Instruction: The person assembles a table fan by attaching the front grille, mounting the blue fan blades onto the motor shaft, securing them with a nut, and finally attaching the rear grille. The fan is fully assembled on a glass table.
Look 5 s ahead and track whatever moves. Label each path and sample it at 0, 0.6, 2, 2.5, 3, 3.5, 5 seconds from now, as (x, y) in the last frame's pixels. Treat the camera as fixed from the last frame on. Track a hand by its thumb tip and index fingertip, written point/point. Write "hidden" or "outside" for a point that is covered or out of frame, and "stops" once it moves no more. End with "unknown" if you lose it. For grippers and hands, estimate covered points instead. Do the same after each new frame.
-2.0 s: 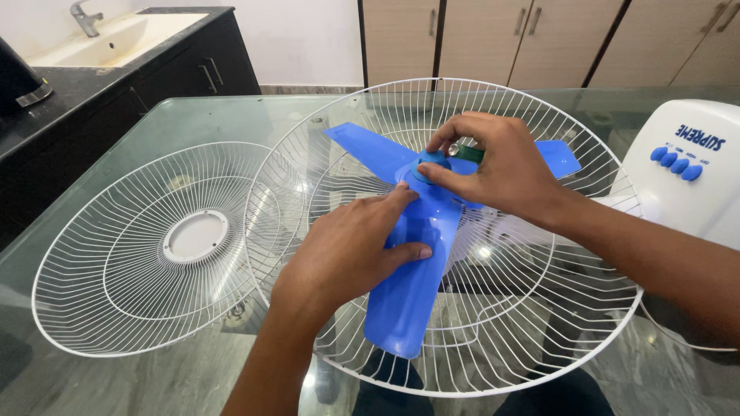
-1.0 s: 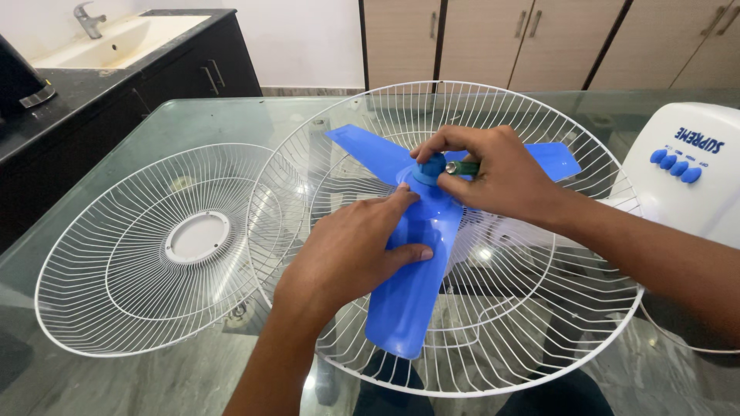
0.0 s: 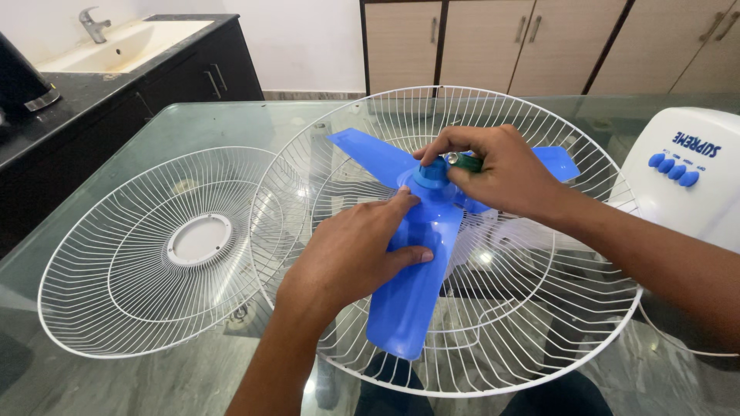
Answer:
right hand: (452, 172)/(423, 160) (439, 178)/(436, 160) (425, 175)/(434, 156) (449, 167)/(433, 153) (440, 181)/(422, 158) (424, 181)/(434, 158) (431, 174)/(443, 153)

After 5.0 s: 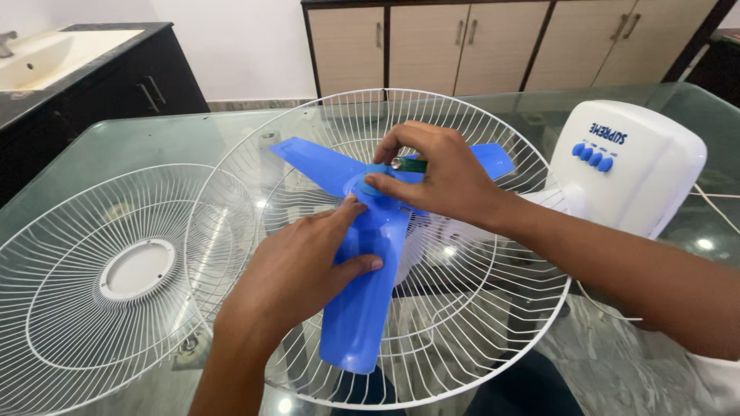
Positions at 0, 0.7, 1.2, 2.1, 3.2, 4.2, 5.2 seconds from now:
green-handled screwdriver: (410, 165) (409, 162) (406, 159) (420, 147) (406, 168) (434, 127) (423, 133)
right hand: (372, 182)/(383, 161) (382, 178)/(381, 153) (369, 180)/(364, 162) (375, 156)/(384, 142) (374, 173)/(362, 150) (406, 112)/(394, 126) (399, 121)/(384, 139)

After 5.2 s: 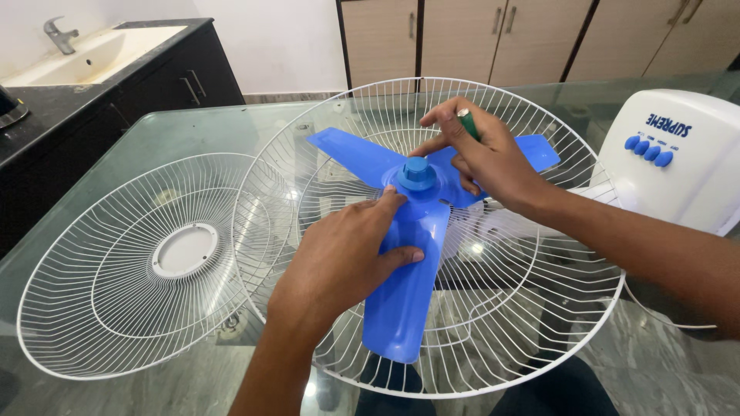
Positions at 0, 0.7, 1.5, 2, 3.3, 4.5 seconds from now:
green-handled screwdriver: (469, 124) (467, 126) (475, 118) (443, 153) (442, 155) (446, 148)
left hand: (418, 260)/(393, 198) (418, 261)/(393, 200) (417, 262)/(392, 194) (417, 261)/(392, 206) (417, 263)/(391, 204) (418, 263)/(390, 213)
right hand: (446, 111)/(427, 130) (445, 113)/(423, 134) (456, 102)/(434, 123) (416, 152)/(398, 161) (414, 152)/(399, 155) (416, 140)/(405, 154)

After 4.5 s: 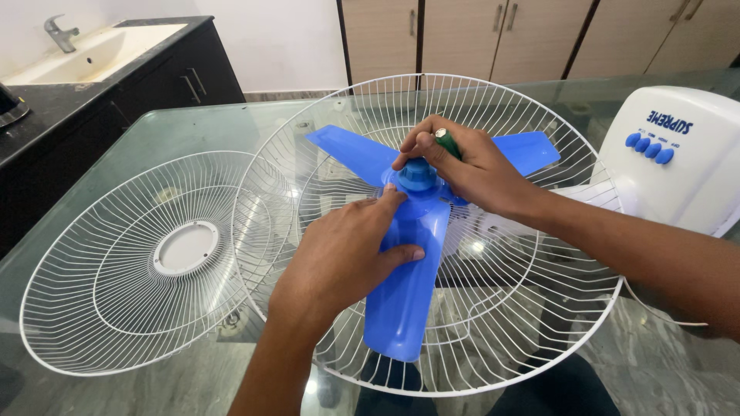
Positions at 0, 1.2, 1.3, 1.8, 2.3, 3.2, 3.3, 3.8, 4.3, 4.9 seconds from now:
green-handled screwdriver: (449, 144) (444, 152) (436, 158) (448, 153) (449, 148) (439, 171) (439, 172) (441, 167) (447, 168) (437, 163)
left hand: (420, 260)/(392, 211) (419, 258)/(394, 196) (419, 259)/(396, 193) (418, 255)/(395, 198) (434, 280)/(389, 194) (432, 244)/(434, 210) (455, 293)/(469, 257) (411, 245)/(391, 241) (394, 225)/(379, 203) (402, 240)/(397, 210)
right hand: (418, 137)/(406, 151) (401, 170)/(406, 154) (405, 184)/(410, 157) (421, 187)/(393, 171) (412, 186)/(409, 157) (445, 186)/(399, 166) (449, 186)/(399, 167) (446, 180)/(399, 170) (415, 184)/(412, 160) (439, 179)/(407, 173)

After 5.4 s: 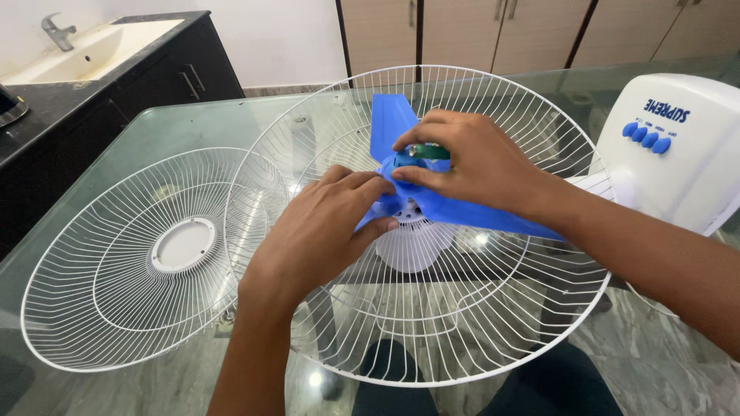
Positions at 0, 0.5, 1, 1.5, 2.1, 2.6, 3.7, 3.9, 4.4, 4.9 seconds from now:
left hand: (394, 225)/(387, 196) (373, 216)/(382, 195) (404, 248)/(397, 194) (414, 275)/(417, 259) (402, 235)/(396, 225) (395, 230)/(390, 205) (390, 232)/(392, 181) (380, 225)/(392, 193) (374, 223)/(387, 198) (378, 213)/(388, 198)
right hand: (401, 180)/(400, 149) (428, 177)/(392, 165) (403, 174)/(393, 149) (411, 183)/(386, 166) (413, 169)/(406, 143) (419, 180)/(390, 159) (406, 176)/(394, 150) (430, 176)/(387, 158) (407, 159)/(396, 134) (411, 180)/(393, 161)

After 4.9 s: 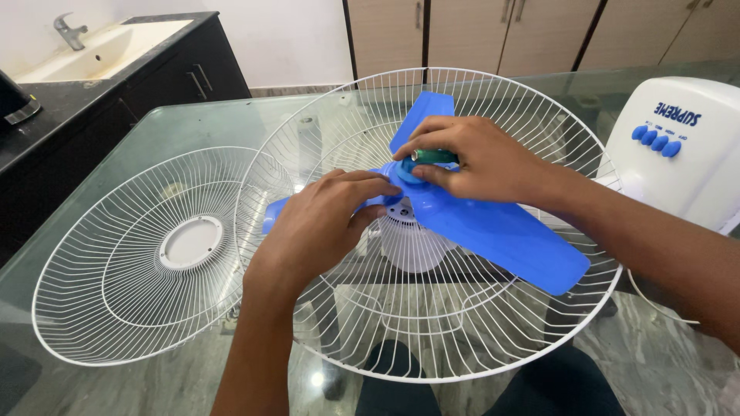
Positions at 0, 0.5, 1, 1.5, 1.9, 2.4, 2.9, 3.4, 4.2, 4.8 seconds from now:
blue blade nut: (410, 171) (415, 167) (410, 167) (414, 169) (415, 163) (415, 175) (415, 171) (428, 168) stops
blue three-blade fan propeller: (414, 188) (416, 190) (414, 190) (415, 189) (414, 189) (417, 191) (412, 192) (431, 187) stops
green-handled screwdriver: (436, 156) (442, 156) (433, 158) (442, 153) (438, 151) (437, 162) (450, 189) (517, 181) (512, 169) (643, 37)
white wire grille with logo cap: (192, 243) (192, 243) (192, 243) (192, 243) (192, 243) (192, 243) (192, 243) (192, 243) (56, 143) (344, 77)
left hand: (385, 212)/(395, 197) (343, 197)/(379, 167) (403, 223)/(388, 198) (397, 219)/(390, 201) (400, 219)/(388, 195) (400, 222)/(389, 200) (304, 170)/(293, 161) (61, 337)/(15, 346) outside (345, 294)/(342, 292)
right hand: (417, 179)/(400, 160) (431, 167)/(400, 148) (405, 176)/(401, 152) (434, 170)/(398, 163) (403, 179)/(414, 149) (446, 179)/(401, 178) (467, 199)/(413, 188) (480, 190)/(478, 170) (514, 173)/(487, 151) outside/(569, 43)

